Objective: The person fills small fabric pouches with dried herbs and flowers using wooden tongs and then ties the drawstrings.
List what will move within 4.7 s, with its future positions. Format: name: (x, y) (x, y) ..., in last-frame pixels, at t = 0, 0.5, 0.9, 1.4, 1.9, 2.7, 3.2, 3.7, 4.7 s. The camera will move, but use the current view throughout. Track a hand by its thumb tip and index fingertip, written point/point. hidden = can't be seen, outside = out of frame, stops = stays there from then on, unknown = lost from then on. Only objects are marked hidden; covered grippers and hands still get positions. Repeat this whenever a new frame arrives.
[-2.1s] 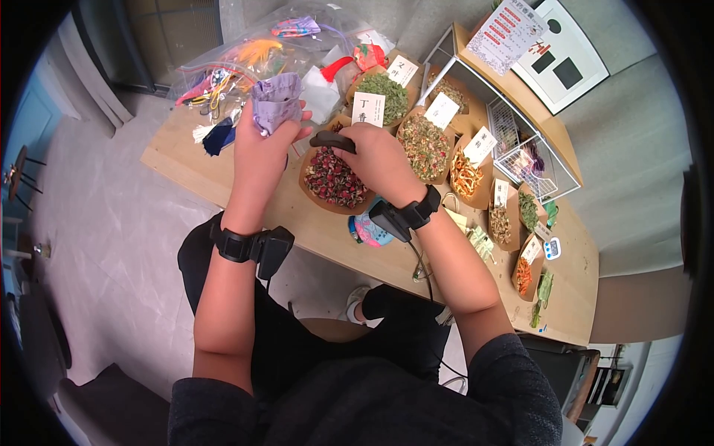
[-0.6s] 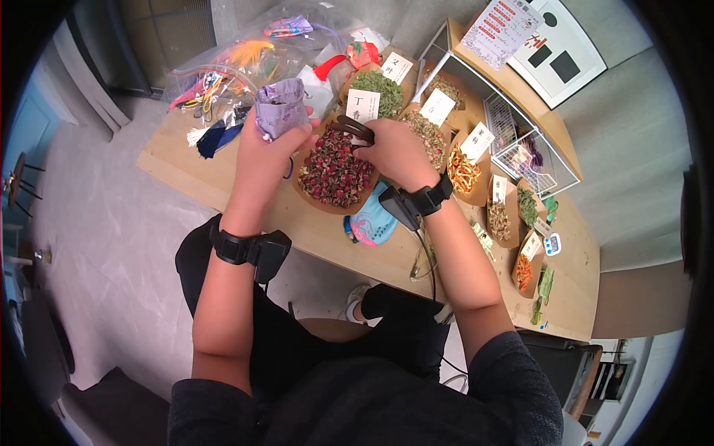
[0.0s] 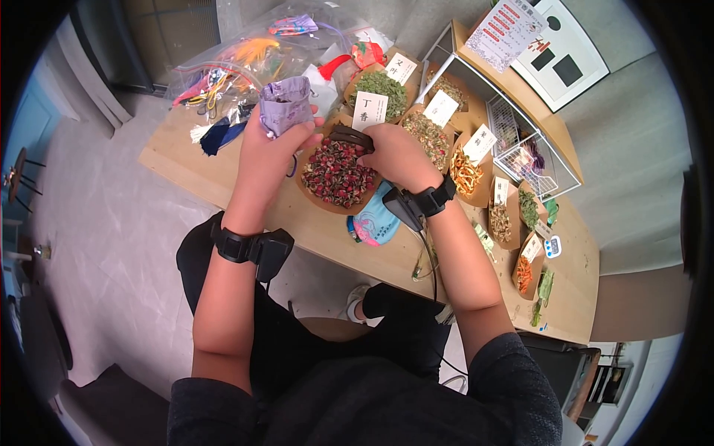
purple fabric pouch: (286, 105) (287, 105) (287, 105) (287, 104) (286, 104) (286, 104) (330, 135) (284, 106) (280, 103)
dark wooden tongs: (353, 138) (349, 141) (357, 126) (340, 145) (340, 146) (357, 122) (394, 108) (350, 139) (330, 151)
left hand: (309, 121)/(301, 96) (309, 121)/(302, 96) (309, 122)/(302, 97) (307, 121)/(301, 97) (306, 119)/(300, 96) (307, 120)/(301, 97) (338, 156)/(331, 122) (303, 118)/(295, 97) (299, 115)/(292, 94)
right hand: (362, 162)/(367, 147) (364, 162)/(366, 146) (361, 149)/(360, 137) (345, 165)/(347, 145) (348, 163)/(346, 148) (350, 146)/(353, 135) (357, 123)/(355, 111) (347, 167)/(351, 154) (343, 160)/(340, 146)

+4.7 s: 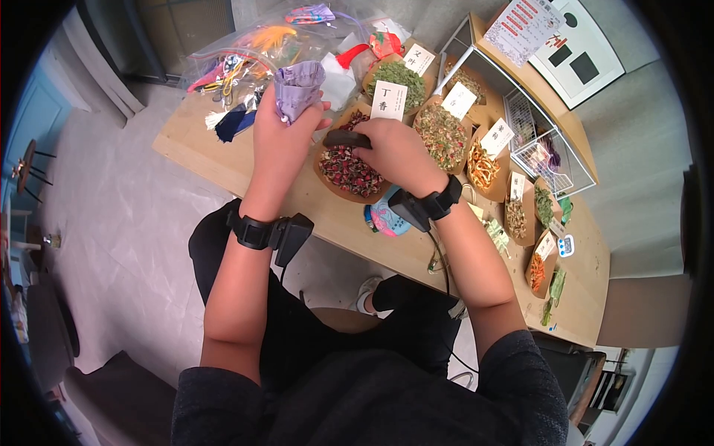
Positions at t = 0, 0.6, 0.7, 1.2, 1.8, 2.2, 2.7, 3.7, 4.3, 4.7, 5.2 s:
purple fabric pouch: (299, 89) (346, 119) (347, 119) (301, 92) (299, 90) (300, 90) (300, 91) (301, 93) (342, 113) (338, 119) (341, 112)
dark wooden tongs: (348, 139) (414, 101) (411, 102) (377, 134) (344, 173) (342, 170) (348, 169) (341, 168) (441, 79) (384, 117) (429, 96)
left hand: (318, 101)/(311, 80) (357, 140)/(354, 109) (356, 140)/(353, 108) (319, 106)/(310, 88) (314, 103)/(308, 84) (315, 103)/(309, 85) (315, 105)/(310, 86) (318, 106)/(313, 87) (344, 134)/(339, 106) (355, 136)/(350, 105) (354, 136)/(348, 101)
right hand: (361, 149)/(358, 135) (373, 109)/(373, 94) (373, 109)/(372, 95) (381, 150)/(383, 141) (364, 187)/(354, 169) (359, 176)/(351, 164) (366, 181)/(356, 160) (356, 174)/(350, 162) (393, 96)/(392, 82) (377, 125)/(365, 96) (379, 102)/(383, 81)

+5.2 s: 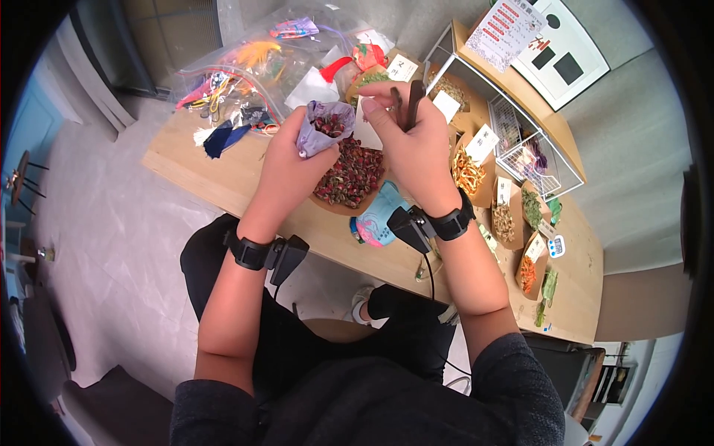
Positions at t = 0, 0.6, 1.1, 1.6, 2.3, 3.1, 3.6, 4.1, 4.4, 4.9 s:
purple fabric pouch: (324, 127) (337, 144) (318, 134) (322, 135) (253, 110) (291, 120) (329, 141) (290, 116) stops
dark wooden tongs: (407, 108) (385, 130) (354, 157) (344, 173) (341, 160) (359, 140) (388, 115) (358, 152) (342, 156) (338, 156)
left hand: (336, 150)/(330, 116) (353, 170)/(338, 117) (348, 159)/(326, 111) (344, 154)/(320, 107) (282, 121)/(267, 86) (311, 135)/(292, 102) (347, 161)/(332, 119) (319, 131)/(297, 97) (316, 131)/(305, 100) (318, 132)/(298, 99)
right hand: (359, 116)/(362, 95) (364, 140)/(360, 108) (354, 170)/(337, 133) (355, 179)/(338, 149) (354, 177)/(354, 155) (352, 155)/(353, 135) (356, 127)/(355, 103) (361, 174)/(369, 155) (353, 176)/(352, 151) (350, 171)/(350, 153)

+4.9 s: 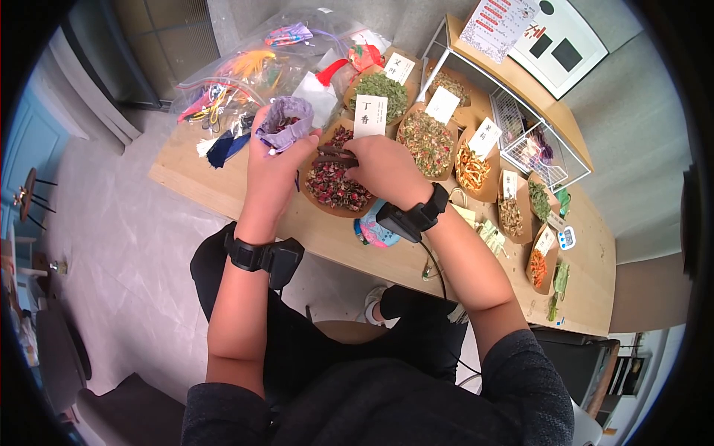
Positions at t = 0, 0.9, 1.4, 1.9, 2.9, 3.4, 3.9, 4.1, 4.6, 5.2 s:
purple fabric pouch: (286, 123) (324, 136) (309, 131) (307, 145) (329, 139) (339, 176) (345, 157) (521, 131) (555, 244) (262, 187)
dark wooden tongs: (338, 159) (397, 102) (362, 122) (342, 139) (362, 118) (330, 138) (343, 129) (504, 95) (575, 233) (269, 139)
left hand: (314, 137)/(293, 106) (345, 152)/(323, 119) (337, 144)/(301, 105) (289, 121)/(303, 116) (252, 110)/(266, 111) (281, 108)/(292, 115) (246, 113)/(277, 99) (238, 111)/(275, 87) (270, 105)/(287, 97) (185, 99)/(199, 93)
right hand: (351, 173)/(350, 155) (357, 116)/(360, 104) (329, 141)/(340, 123) (324, 154)/(323, 125) (350, 137)/(353, 120) (338, 177)/(340, 144) (350, 152)/(362, 138) (499, 116)/(505, 93) (563, 231)/(563, 226) (272, 168)/(288, 165)

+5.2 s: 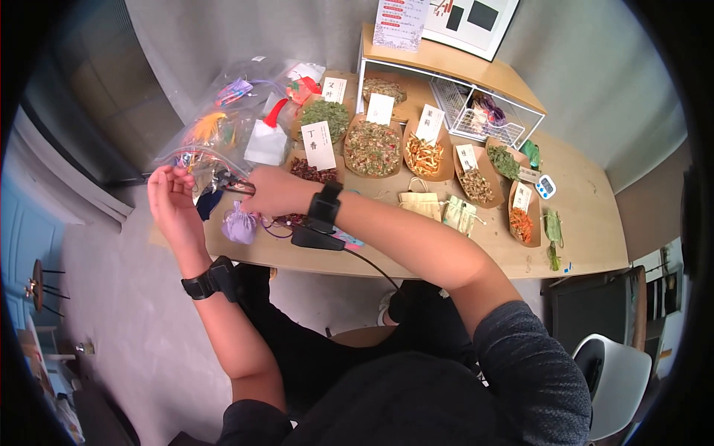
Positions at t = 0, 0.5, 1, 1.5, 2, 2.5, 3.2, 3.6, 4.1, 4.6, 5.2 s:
dark wooden tongs: (236, 186) (298, 68) (305, 65) (277, 41) (320, 208) (331, 148) (339, 123) (322, 157) (357, 100) (352, 112) (339, 104)
red fabric pouch with tassel: (303, 89) (303, 89) (300, 91) (266, 73) (303, 177) (306, 185) (281, 174) (265, 162) (222, 166) (216, 162) (233, 118)
left hand: (162, 173)/(172, 165) (191, 160)/(198, 159) (190, 163)/(194, 159) (240, 158)/(219, 134) (336, 212)/(300, 137) (324, 203)/(285, 132) (313, 196)/(284, 134) (297, 177)/(272, 139) (260, 168)/(245, 149) (258, 165)/(248, 146) (271, 133)/(237, 100)
right hand: (245, 208)/(258, 203) (299, 92)/(310, 94) (309, 89)/(311, 89) (273, 75)/(276, 68) (336, 199)/(313, 182) (333, 163)/(295, 130) (324, 141)/(335, 127) (307, 183)/(302, 181) (357, 114)/(365, 119) (358, 118)/(368, 112) (348, 109)/(357, 105)

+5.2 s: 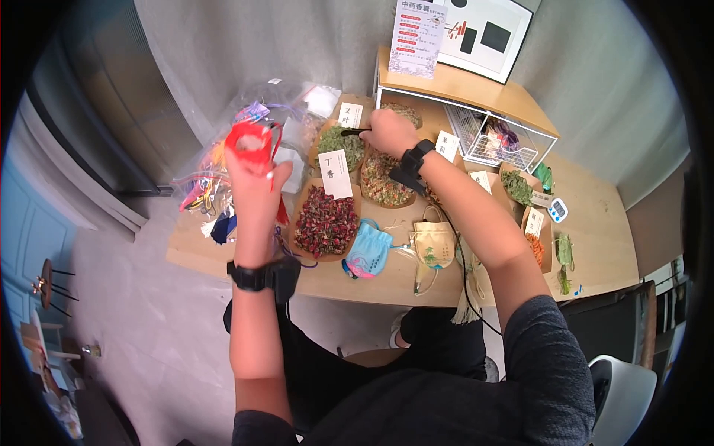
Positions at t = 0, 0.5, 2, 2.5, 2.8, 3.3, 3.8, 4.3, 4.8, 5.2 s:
dark wooden tongs: (356, 132) (338, 98) (355, 146) (356, 141) (357, 118) (313, 102) (308, 131) (308, 106) (366, 134) (353, 143)
red fabric pouch with tassel: (252, 148) (298, 137) (279, 135) (285, 139) (291, 140) (293, 140) (294, 138) (292, 136) (248, 128) (240, 130)
left hand: (290, 165)/(255, 131) (307, 161)/(291, 128) (296, 159)/(275, 123) (297, 163)/(280, 128) (302, 165)/(283, 128) (306, 167)/(289, 128) (305, 165)/(287, 122) (292, 155)/(279, 118) (271, 139)/(261, 125) (266, 137)/(265, 124)
right hand: (365, 137)/(374, 133) (344, 105)/(356, 105) (369, 150)/(375, 149) (371, 142)/(376, 141) (368, 124)/(377, 121) (326, 107)/(337, 106) (324, 130)/(333, 124) (328, 107)/(346, 96) (383, 137)/(385, 141) (360, 143)/(373, 143)

